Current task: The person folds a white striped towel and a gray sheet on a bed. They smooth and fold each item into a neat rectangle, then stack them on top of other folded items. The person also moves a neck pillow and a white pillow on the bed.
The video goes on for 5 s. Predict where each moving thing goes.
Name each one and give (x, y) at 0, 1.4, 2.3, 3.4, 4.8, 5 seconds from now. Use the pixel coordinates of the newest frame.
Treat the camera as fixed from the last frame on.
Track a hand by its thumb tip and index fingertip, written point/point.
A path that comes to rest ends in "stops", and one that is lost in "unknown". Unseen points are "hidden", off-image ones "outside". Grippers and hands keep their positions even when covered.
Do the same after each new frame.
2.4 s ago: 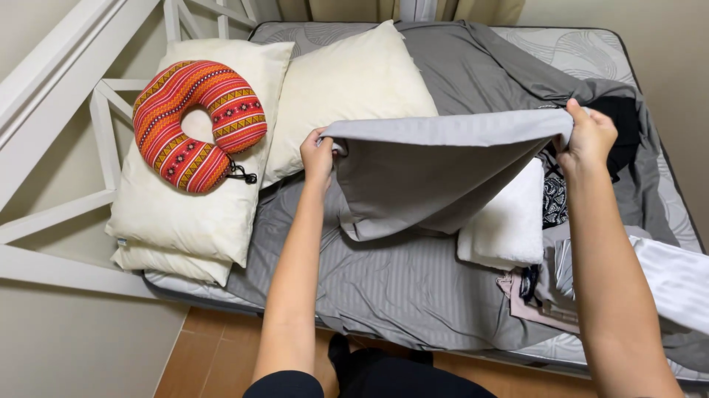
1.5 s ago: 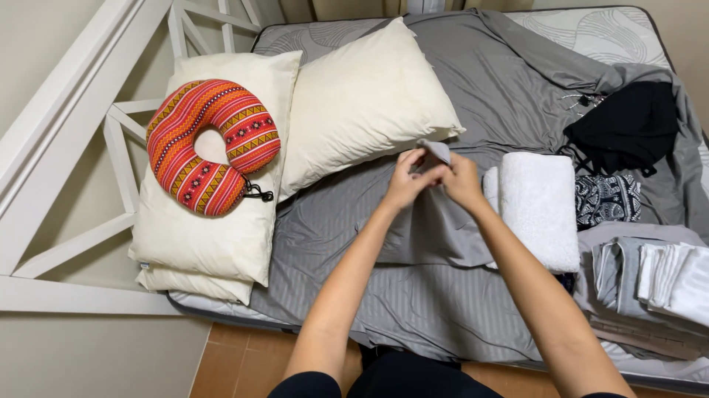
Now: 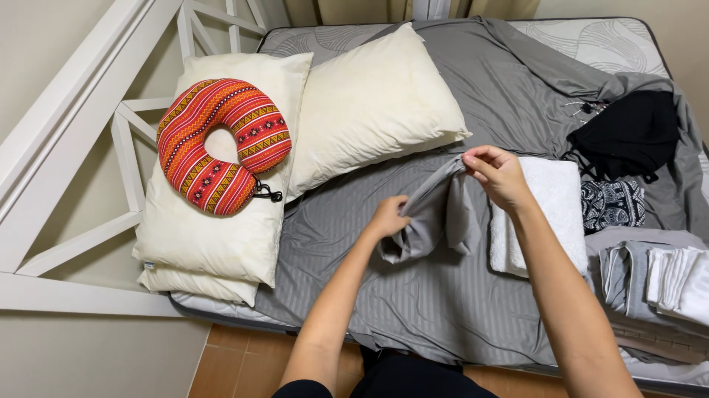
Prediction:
gray striped pillowcase: (434, 210) (448, 220) (453, 210) (416, 179) (425, 201) (435, 208)
left hand: (409, 216)/(412, 202) (440, 194)/(439, 193) (374, 217)/(367, 214) (307, 149)/(290, 155) (327, 133)/(310, 125) (331, 154)/(318, 145)
right hand: (468, 161)/(464, 156) (438, 182)/(444, 192) (545, 145)/(546, 156) (575, 144)/(578, 143) (619, 179)/(602, 173) (607, 192)/(598, 185)

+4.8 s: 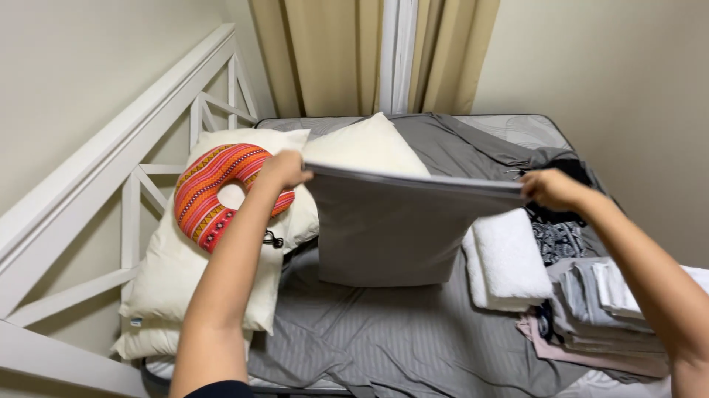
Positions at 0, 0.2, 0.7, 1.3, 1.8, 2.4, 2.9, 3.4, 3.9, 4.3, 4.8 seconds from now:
gray striped pillowcase: (393, 223) (402, 229) (417, 200) (426, 247) (410, 155) (407, 287) (406, 289) (393, 293) (395, 295) (402, 292) (409, 290)
left hand: (311, 174)/(297, 170) (314, 192)/(304, 187) (310, 160)/(303, 159) (326, 194)/(322, 188) (315, 131)/(308, 118) (326, 317)/(309, 302) (334, 326)/(328, 323) (324, 264)/(322, 261) (328, 257)/(327, 257) (346, 281)/(344, 283) (348, 345)/(348, 345)
right hand: (534, 193)/(521, 190) (528, 202)/(520, 198) (551, 161)/(562, 163) (541, 172)/(547, 173) (575, 110)/(577, 111) (539, 300)/(553, 305) (519, 309)/(525, 310) (458, 257)/(461, 256) (447, 250)/(446, 245) (452, 275)/(457, 264) (483, 326)/(486, 326)

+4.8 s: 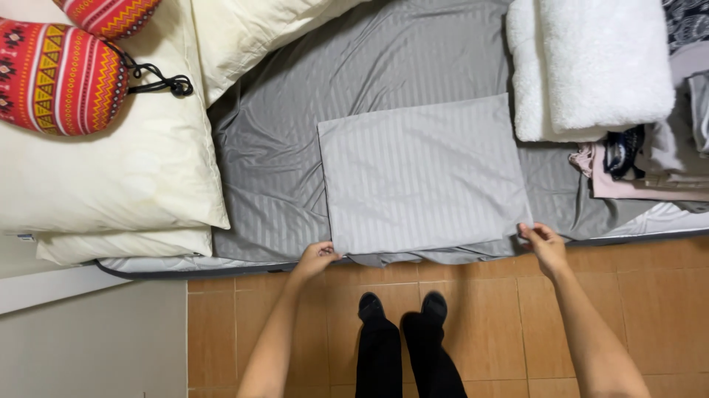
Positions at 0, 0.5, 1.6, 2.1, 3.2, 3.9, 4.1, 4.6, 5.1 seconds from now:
gray striped pillowcase: (423, 177) (444, 172) (470, 184) (413, 168) (424, 207) (397, 215) (387, 199) (370, 169) (358, 186)
left hand: (340, 253)/(340, 251) (338, 235)/(334, 231) (229, 162)/(242, 161) (194, 120)/(184, 109) (223, 86)/(248, 97) (410, 85)/(411, 79) (371, 62)/(374, 64) (345, 66)/(355, 73) (298, 100)/(308, 107)
right hand: (523, 226)/(525, 223) (560, 222)/(557, 229) outside (663, 100)/(683, 71) (670, 13)/outside (449, 89)/(485, 26) (464, 119)/(474, 108) (423, 155)/(417, 119) (410, 159)/(402, 124)

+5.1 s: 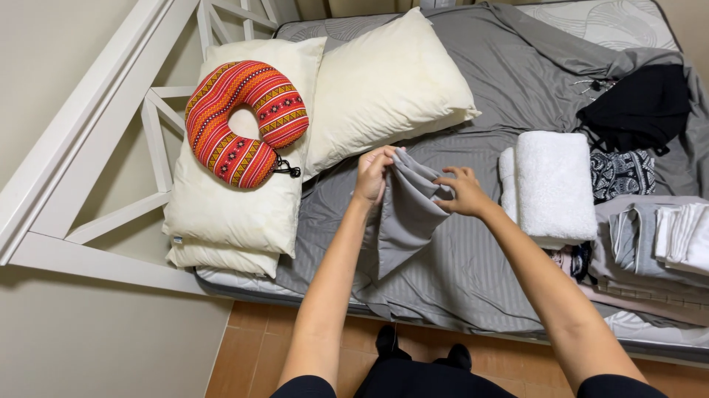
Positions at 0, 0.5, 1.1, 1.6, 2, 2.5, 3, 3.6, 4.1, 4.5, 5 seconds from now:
gray striped pillowcase: (408, 210) (407, 207) (417, 227) (429, 159) (420, 233) (416, 252) (412, 254) (414, 257) (422, 260) stops
left hand: (387, 157)/(392, 159) (345, 171)/(349, 169) (384, 183)/(376, 192) (379, 158)/(392, 142) (375, 265)/(389, 259) (410, 257)/(402, 256) (436, 269)/(425, 241) (432, 252)/(423, 230) (403, 208)/(398, 210) (401, 214)/(394, 210) (411, 231)/(399, 209)
right hand: (439, 204)/(435, 183) (435, 188)/(438, 179) (455, 209)/(459, 195) (486, 159)/(471, 141) (454, 282)/(443, 269) (456, 238)/(459, 234) (455, 215)/(452, 216) (459, 192)/(464, 198) (456, 222)/(460, 225) (439, 223)/(442, 209) (425, 229)/(445, 215)

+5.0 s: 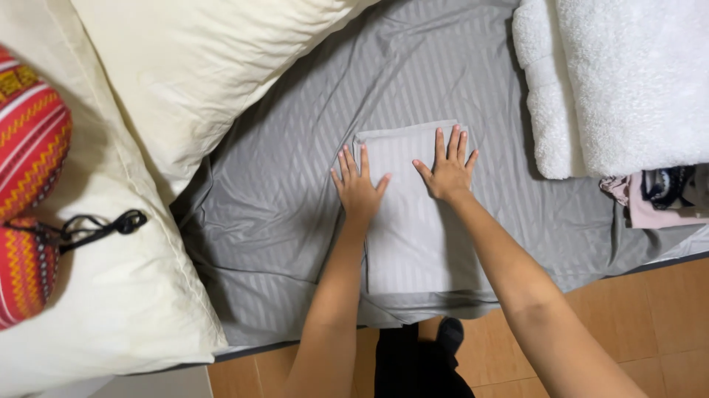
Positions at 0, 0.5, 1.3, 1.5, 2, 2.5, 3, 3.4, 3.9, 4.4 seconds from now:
gray striped pillowcase: (417, 208) (410, 189) (442, 204) (455, 244) (423, 112) (398, 178) (396, 209) (400, 184) (408, 183) (399, 178)
left hand: (393, 177)/(365, 146) (356, 221)/(344, 200) (373, 226)/(367, 216) (377, 252)/(353, 232) (305, 152)/(303, 142) (363, 264)/(364, 257) (392, 227)/(394, 215) (346, 204)/(368, 209) (362, 208)/(362, 205) (355, 200)/(355, 206)
right hand: (412, 165)/(439, 130) (446, 228)/(443, 202) (520, 177)/(518, 155) (552, 195)/(542, 164) (567, 88)/(553, 71) (478, 229)/(467, 223) (463, 261)/(456, 256) (450, 152)/(451, 154) (453, 177)/(454, 185) (444, 168)/(453, 170)

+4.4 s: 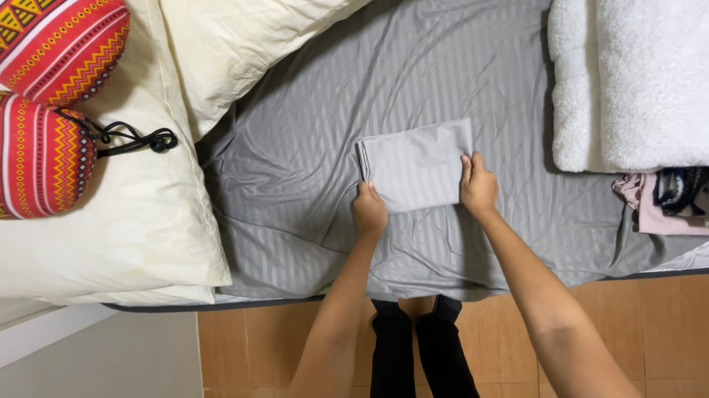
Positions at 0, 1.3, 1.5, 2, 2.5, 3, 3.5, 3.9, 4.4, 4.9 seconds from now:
gray striped pillowcase: (417, 166) (419, 171) (416, 165) (413, 158) (423, 169) (421, 168) (399, 182) (400, 182) (466, 147) outside
left hand: (372, 182)/(370, 189) (396, 193)/(385, 198) (396, 192)/(387, 198) (382, 179)/(384, 179) (390, 184)/(376, 176) (397, 195)/(407, 146) (371, 173)/(357, 159) (401, 187)/(390, 194) (475, 175)/(461, 152) outside
right hand: (461, 159)/(469, 163) (474, 180)/(476, 181) (443, 176)/(443, 181) (436, 177)/(435, 170) (444, 180)/(433, 179) (436, 201)/(434, 201) (429, 217)/(406, 189) (436, 220)/(409, 190) (504, 176)/(498, 165) outside

